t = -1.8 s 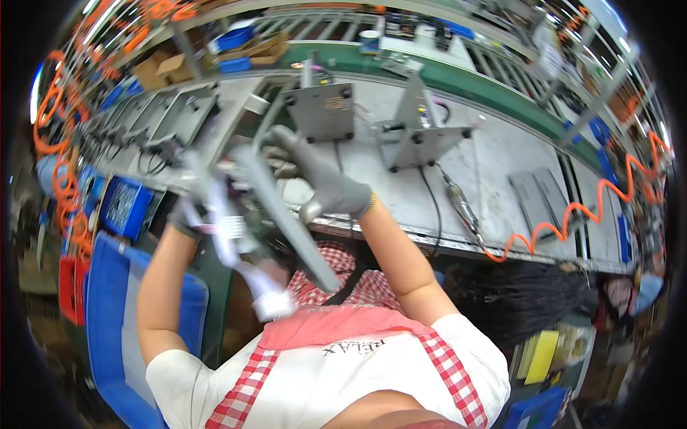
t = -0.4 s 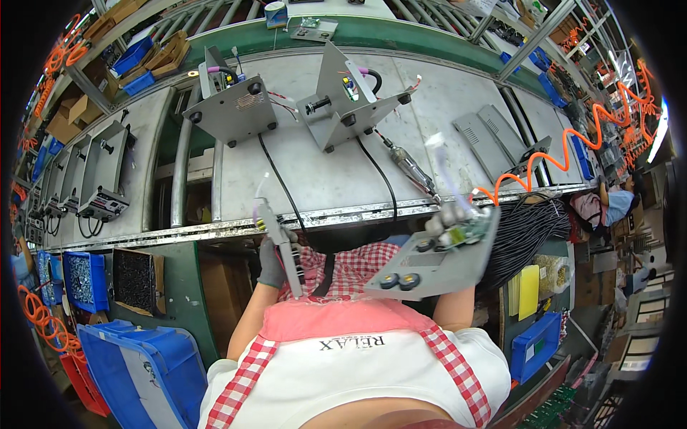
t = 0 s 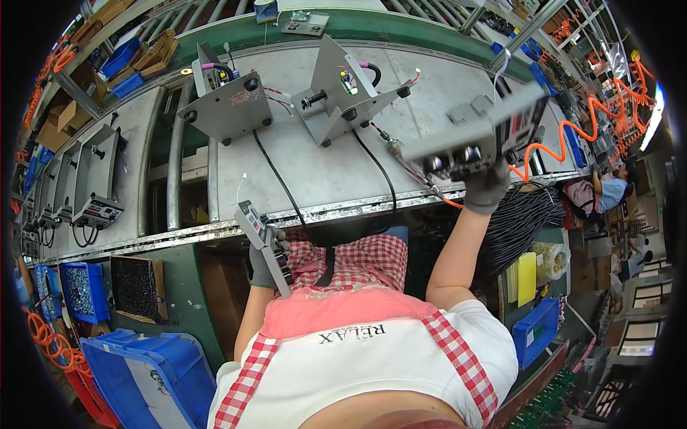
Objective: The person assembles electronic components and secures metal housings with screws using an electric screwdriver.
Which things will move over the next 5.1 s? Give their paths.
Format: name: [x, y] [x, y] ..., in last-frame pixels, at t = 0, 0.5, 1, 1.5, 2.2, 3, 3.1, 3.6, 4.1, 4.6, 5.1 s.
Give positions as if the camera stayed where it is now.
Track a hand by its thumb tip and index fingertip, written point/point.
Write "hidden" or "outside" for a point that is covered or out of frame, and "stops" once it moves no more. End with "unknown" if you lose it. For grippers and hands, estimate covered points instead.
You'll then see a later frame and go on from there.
grey welder front panel with sockets: [478, 139] [424, 76] [368, 57] [355, 61] [346, 61] [353, 60] stops
grey welder front panel with sockets: [264, 245] [260, 246] [255, 250] [258, 252] [264, 246] [299, 225] [295, 216] [196, 108] [189, 48] [210, 63] [210, 68]
left hand: [264, 231]/[272, 234] [257, 230]/[267, 233] [254, 237]/[262, 240] [257, 236]/[267, 238] [265, 229]/[277, 232] [282, 238]/[284, 229] [249, 232]/[267, 230] [174, 154]/[174, 142] [160, 73]/[164, 80] [180, 69]/[193, 74] [184, 69]/[193, 72]
right hand: [500, 168]/[491, 133] [476, 97]/[458, 71] [393, 32]/[378, 34] [367, 38]/[358, 37] [365, 33]/[385, 18] [333, 221]/[310, 208] [334, 214]/[309, 195] [273, 49]/[269, 24] outside [236, 31]/[226, 20] [237, 44]/[249, 28]

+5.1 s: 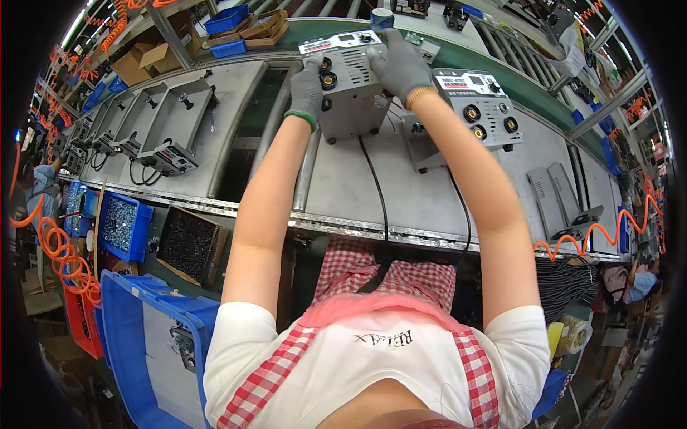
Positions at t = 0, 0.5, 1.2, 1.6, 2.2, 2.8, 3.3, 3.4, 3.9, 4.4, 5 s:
grey welder front panel with sockets: [346, 64] [360, 99] [363, 116] stops
grey metal chassis with rubber feet: [352, 116] [366, 151] [371, 162] stops
silver power screwdriver with orange hose: [487, 209] [487, 209] [487, 209] [487, 209] [478, 213] [588, 218] [524, 232] [519, 234] [512, 223] [514, 196] [519, 214]
small black screws: hidden hidden hidden hidden hidden hidden [385, 191] [381, 189] [373, 191] [379, 237] hidden
left hand: [315, 54]/[321, 60] [312, 88]/[323, 84] [277, 132]/[293, 124] [195, 232]/[186, 234] [188, 222]/[189, 223] [304, 182]/[315, 193] [370, 189]/[388, 191] [369, 188]/[389, 190] [366, 188]/[380, 183] [365, 208]/[392, 216] [259, 189]/[275, 190]
right hand: [375, 51]/[387, 39] [388, 125]/[401, 111] [536, 232]/[542, 220] [492, 223]/[484, 212] [479, 211]/[468, 204] [623, 240]/[623, 205] [572, 242]/[576, 192] [566, 246]/[572, 196] [558, 228]/[559, 183] [561, 195]/[552, 151] [529, 208]/[519, 181]

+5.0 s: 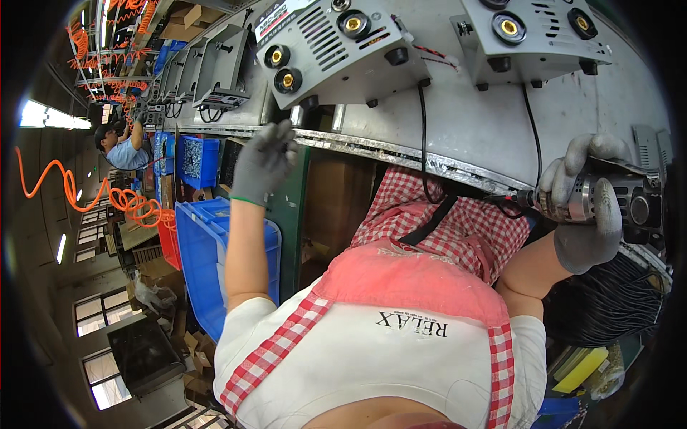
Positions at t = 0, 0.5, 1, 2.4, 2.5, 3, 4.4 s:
grey welder front panel with sockets: [322, 41] [315, 35] [326, 24] [313, 32] stops
grey metal chassis with rubber feet: [370, 84] [368, 83] [386, 79] [366, 84] stops
silver power screwdriver with orange hose: [585, 199] [630, 193] hidden outside outside hidden hidden
left hand: [267, 125]/[286, 123] outside outside outside outside [357, 138]/[365, 135] [466, 18]/[486, 24]

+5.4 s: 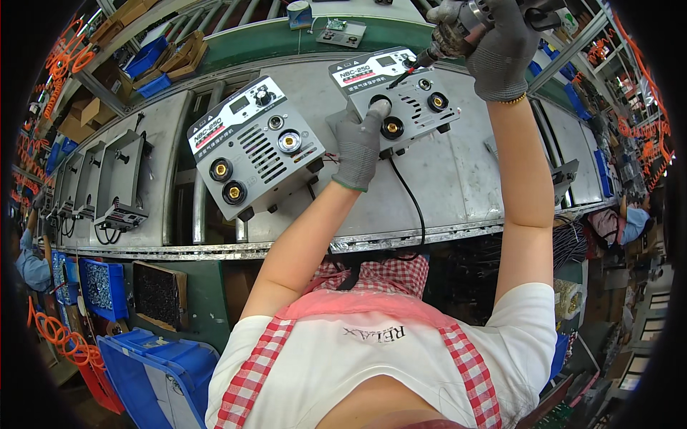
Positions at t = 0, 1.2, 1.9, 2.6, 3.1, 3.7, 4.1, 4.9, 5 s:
silver power screwdriver with orange hose: [468, 24] [427, 29] [371, 268] [373, 295] [340, 286] [338, 282] [335, 281] [349, 286] [355, 286]
left hand: [384, 105]/[385, 103] [384, 101]/[373, 94] [360, 260]/[363, 257] [273, 253]/[278, 239] [252, 226]/[257, 216] [250, 223]/[258, 216] [246, 224]/[254, 217] [240, 197]/[227, 171] [249, 176]/[227, 161]
right hand: outside outside [376, 300]/[381, 286] [383, 311]/[374, 308] [346, 316]/[348, 296] [343, 311]/[349, 294] [339, 310]/[349, 291] [354, 313]/[355, 298] [358, 315]/[358, 300]

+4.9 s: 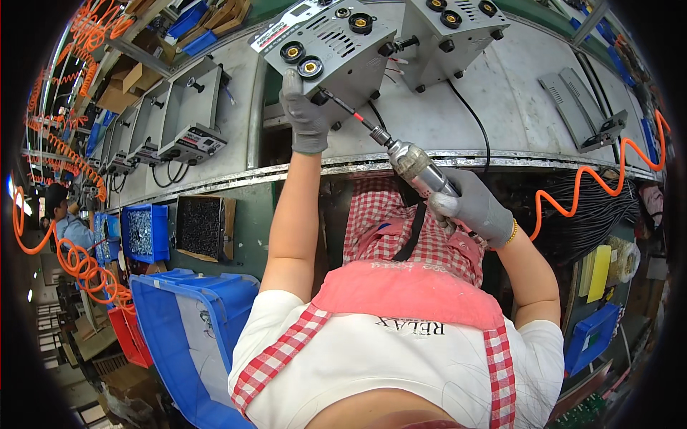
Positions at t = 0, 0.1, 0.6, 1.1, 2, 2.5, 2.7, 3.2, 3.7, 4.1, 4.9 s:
silver power screwdriver with orange hose: [421, 174] [427, 174] [434, 166] [440, 163] [441, 158] [445, 186] [452, 191] [445, 188] [455, 179] [474, 159] [474, 138]
small black screws: hidden hidden hidden hidden hidden hidden hidden [364, 125] [374, 109] hidden hidden
left hand: [303, 92]/[289, 72] [310, 85]/[288, 71] [312, 83]/[295, 70] [319, 74]/[305, 59] [309, 69]/[314, 56] [282, 74]/[293, 54] [292, 119]/[292, 114] [352, 114]/[367, 128] [366, 99]/[379, 106] [399, 94]/[398, 111] [373, 8]/[356, 8]
right hand: [427, 200]/[426, 196] [432, 202]/[429, 198] [431, 192]/[432, 188] [435, 186]/[441, 188] [431, 182]/[440, 179] [448, 218]/[445, 196] [451, 218]/[450, 203] [448, 216]/[445, 198] [457, 207]/[452, 187] [480, 185]/[468, 170] unknown

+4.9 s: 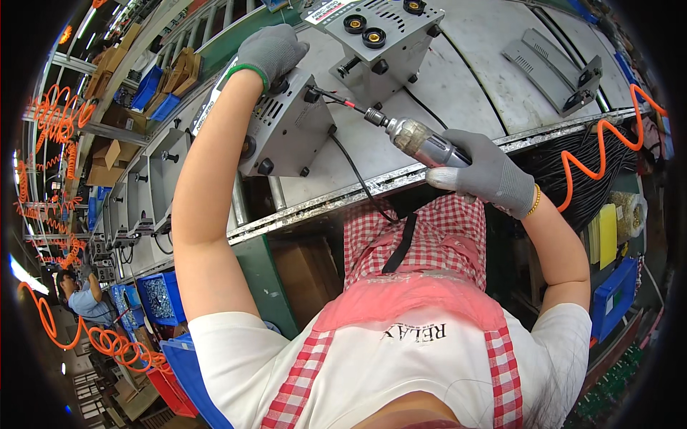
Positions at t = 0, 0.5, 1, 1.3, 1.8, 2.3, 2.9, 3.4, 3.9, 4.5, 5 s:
silver power screwdriver with orange hose: [430, 161] [424, 147] [417, 143] [418, 143] [463, 174] [478, 182] [469, 178] [478, 147] [479, 144] [475, 139] [479, 152]
left hand: [300, 45]/[286, 50] [300, 44]/[287, 48] [306, 41]/[285, 50] [309, 41]/[286, 52] [392, 72]/[393, 83] [384, 100]/[394, 97] [376, 96]/[391, 97] [341, 44]/[359, 42] [359, 37]/[381, 27] [360, 47]/[357, 33] [336, 57]/[347, 49]

